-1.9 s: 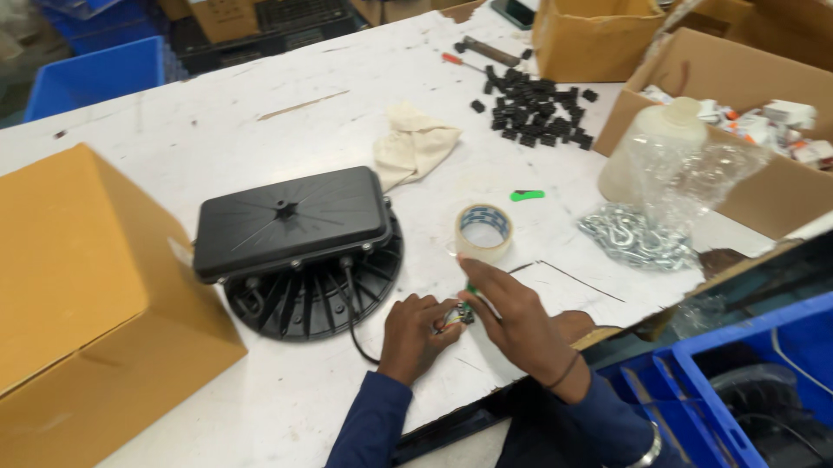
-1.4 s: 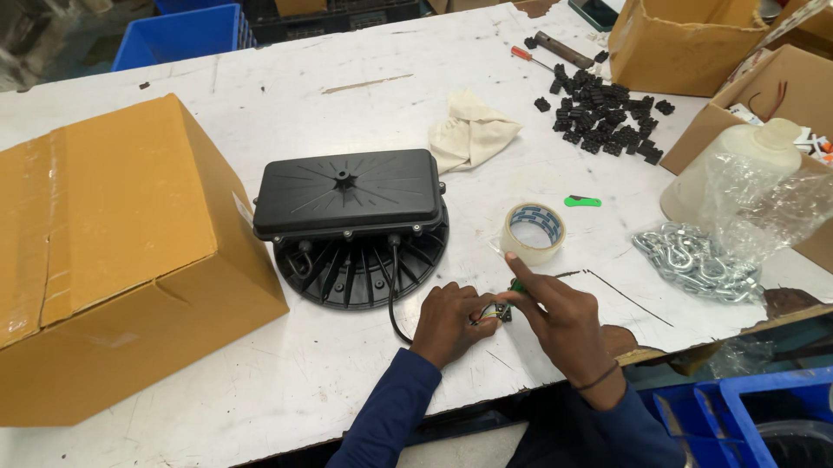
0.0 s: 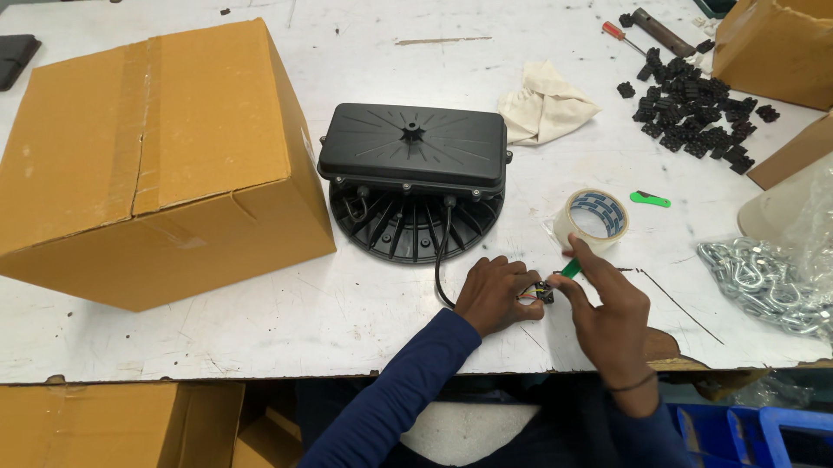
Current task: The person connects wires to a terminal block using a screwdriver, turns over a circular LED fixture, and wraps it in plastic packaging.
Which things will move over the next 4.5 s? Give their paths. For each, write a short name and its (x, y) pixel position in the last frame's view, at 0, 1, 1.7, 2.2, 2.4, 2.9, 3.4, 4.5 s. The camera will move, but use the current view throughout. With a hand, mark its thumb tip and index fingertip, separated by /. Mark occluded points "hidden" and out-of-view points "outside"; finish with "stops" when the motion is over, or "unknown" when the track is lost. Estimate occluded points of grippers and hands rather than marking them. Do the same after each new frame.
green-handled screwdriver: (568, 272) (565, 271) (577, 279) (573, 274) (599, 266) (565, 276) (568, 283) (575, 281)
black terminal block: (544, 292) (546, 290) (546, 294) (546, 290) (539, 281) (529, 279) (544, 284) (549, 281)
left hand: (537, 310)/(536, 283) (538, 305)/(539, 281) (538, 310)/(537, 288) (538, 306)/(539, 284) (530, 292)/(534, 272) (526, 292)/(524, 265) (530, 295)/(525, 285) (535, 287)/(528, 286)
right hand: (555, 280)/(573, 240) (559, 275)/(571, 244) (559, 283)/(583, 240) (556, 279)/(576, 242) (607, 250)/(616, 228) (541, 288)/(547, 252) (536, 303)/(546, 268) (542, 300)/(546, 269)

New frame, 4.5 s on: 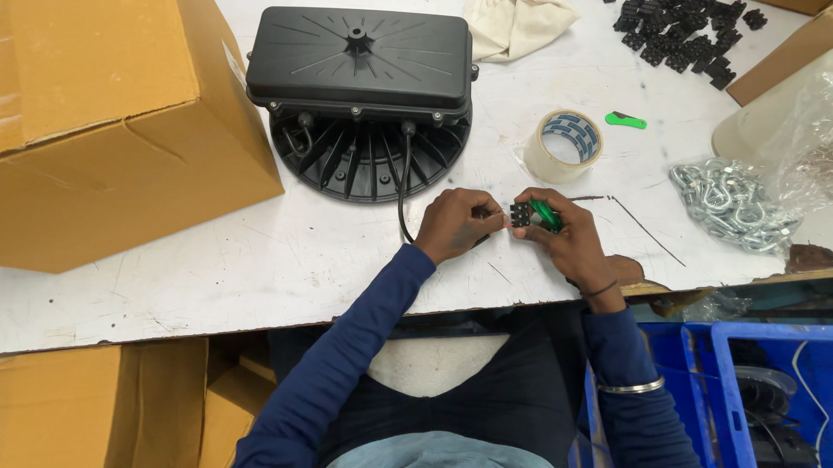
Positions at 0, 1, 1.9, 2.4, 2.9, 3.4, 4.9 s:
green-handled screwdriver: (545, 214) (544, 216) (529, 225) (544, 218) (541, 196) (526, 192) (518, 195)
black terminal block: (519, 214) (521, 214) (506, 221) stops
left hand: (505, 221)/(497, 221) (510, 222)/(507, 220) (504, 248)/(503, 210) stops
right hand: (511, 234)/(517, 202) (515, 234)/(518, 203) (507, 241)/(505, 206) (541, 237)/(520, 194) (539, 190)/(551, 173) (509, 199)/(516, 163) (515, 196)/(519, 146)

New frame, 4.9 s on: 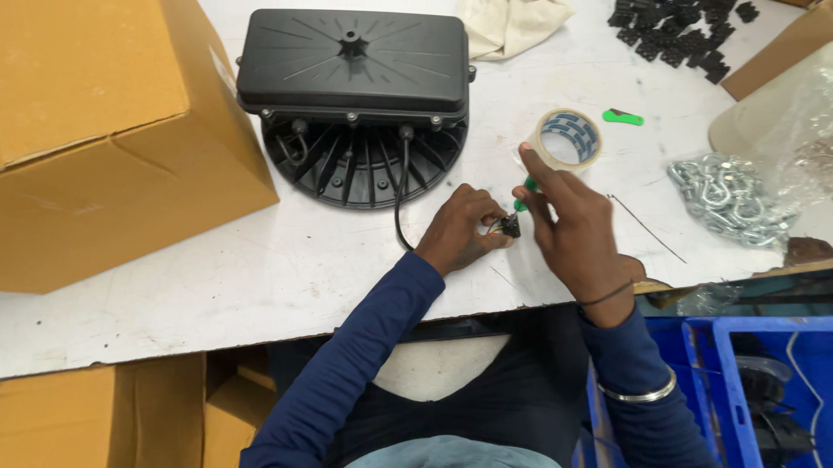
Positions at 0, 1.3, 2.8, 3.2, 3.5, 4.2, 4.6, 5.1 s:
green-handled screwdriver: (525, 196) (535, 199) (539, 193) (536, 196) (534, 193) (540, 196) stops
right hand: (521, 197)/(525, 146) (525, 195)/(543, 157) (521, 189)/(549, 156) (515, 191)/(539, 153) (522, 192)/(532, 153) (531, 191)/(538, 157) stops

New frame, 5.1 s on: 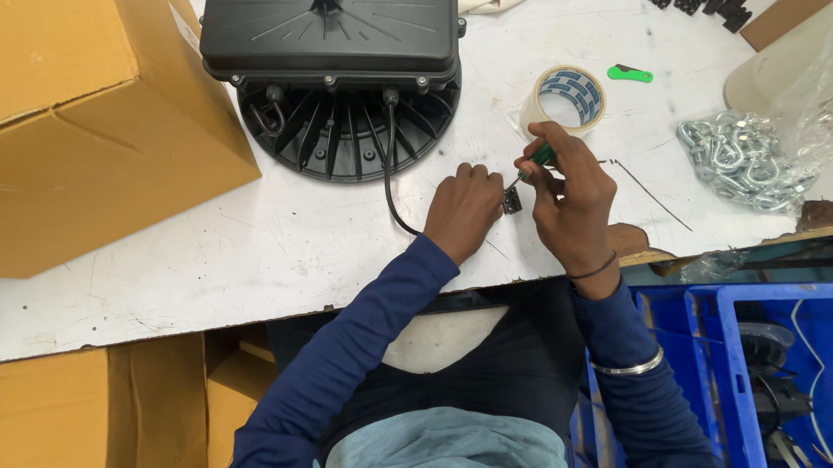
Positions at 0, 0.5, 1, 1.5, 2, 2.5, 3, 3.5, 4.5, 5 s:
green-handled screwdriver: (535, 161) (536, 162) (531, 165) (530, 158) (513, 171) (527, 166) (514, 181) (527, 175) (518, 181) (516, 181)
black terminal block: (512, 200) (509, 202) (508, 202) (507, 203) (505, 204) (506, 207) (501, 210) (504, 211) (496, 215) (496, 216)
left hand: (496, 210)/(488, 196) (490, 213)/(483, 196) (494, 210)/(484, 197) (511, 227)/(501, 192) (511, 225)/(499, 198) (496, 209)/(485, 199) (490, 220)/(475, 207) (481, 212)/(478, 210) (503, 233)/(495, 206) (503, 234)/(495, 205)
right hand: (522, 161)/(535, 121) (521, 160)/(536, 122) (518, 161)/(535, 125) (513, 161)/(531, 117) (510, 190)/(509, 153) (542, 158)/(541, 137) (502, 179)/(512, 154) (519, 173)/(534, 148) (507, 180)/(525, 149) (494, 186)/(511, 135)

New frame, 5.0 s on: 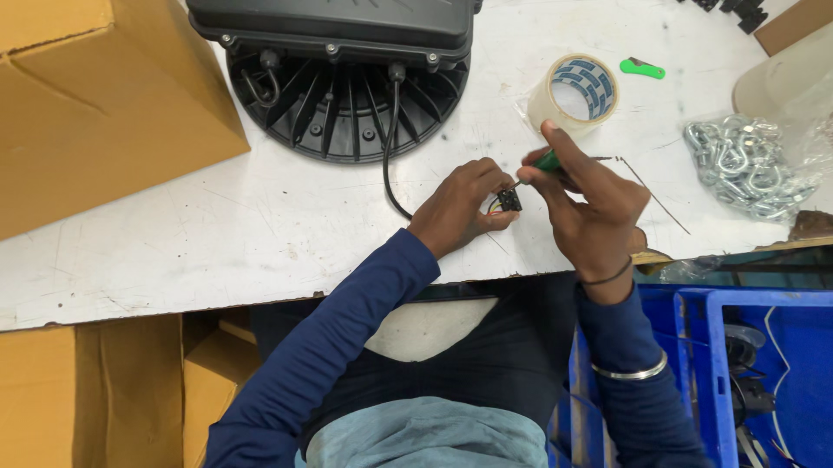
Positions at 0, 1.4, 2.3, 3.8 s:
right hand: (518, 168)/(545, 114) (523, 181)/(538, 125) (533, 164)/(555, 122) (523, 170)/(536, 133)

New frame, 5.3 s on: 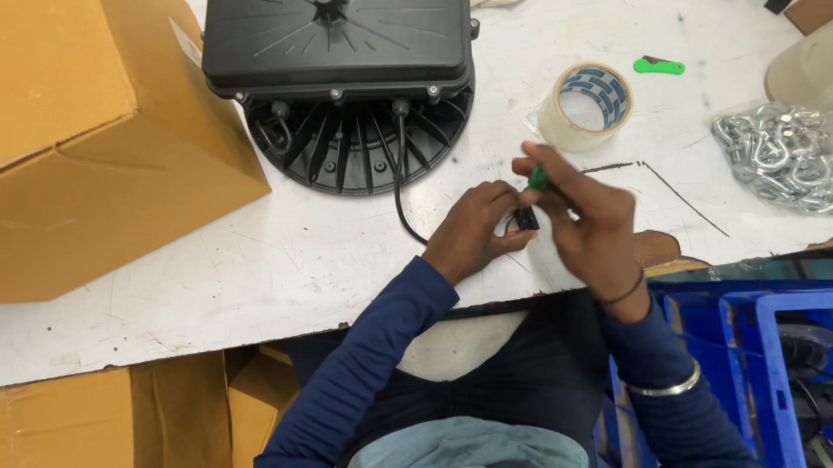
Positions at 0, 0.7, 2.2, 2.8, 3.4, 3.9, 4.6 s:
green-handled screwdriver: (538, 181) (649, 157) hidden hidden hidden (600, 183) (592, 185)
black terminal block: (526, 218) (518, 215) (553, 160) (554, 165) (565, 185) (530, 218) (526, 223)
black power cable with coloured wires: (400, 211) (399, 215) (413, 200) (413, 200) (415, 204) (408, 213) (405, 214)
left hand: (530, 239)/(529, 198) (516, 238)/(508, 203) (543, 202)/(534, 203) (538, 197)/(526, 197) (544, 218)/(532, 205) (519, 224)/(523, 208) (530, 239)/(518, 217)
right hand: (531, 191)/(531, 143) (632, 180)/(703, 129) (573, 158)/(546, 157) (583, 153)/(543, 164) (563, 194)/(563, 171) (585, 211)/(552, 190) (591, 169)/(611, 129)

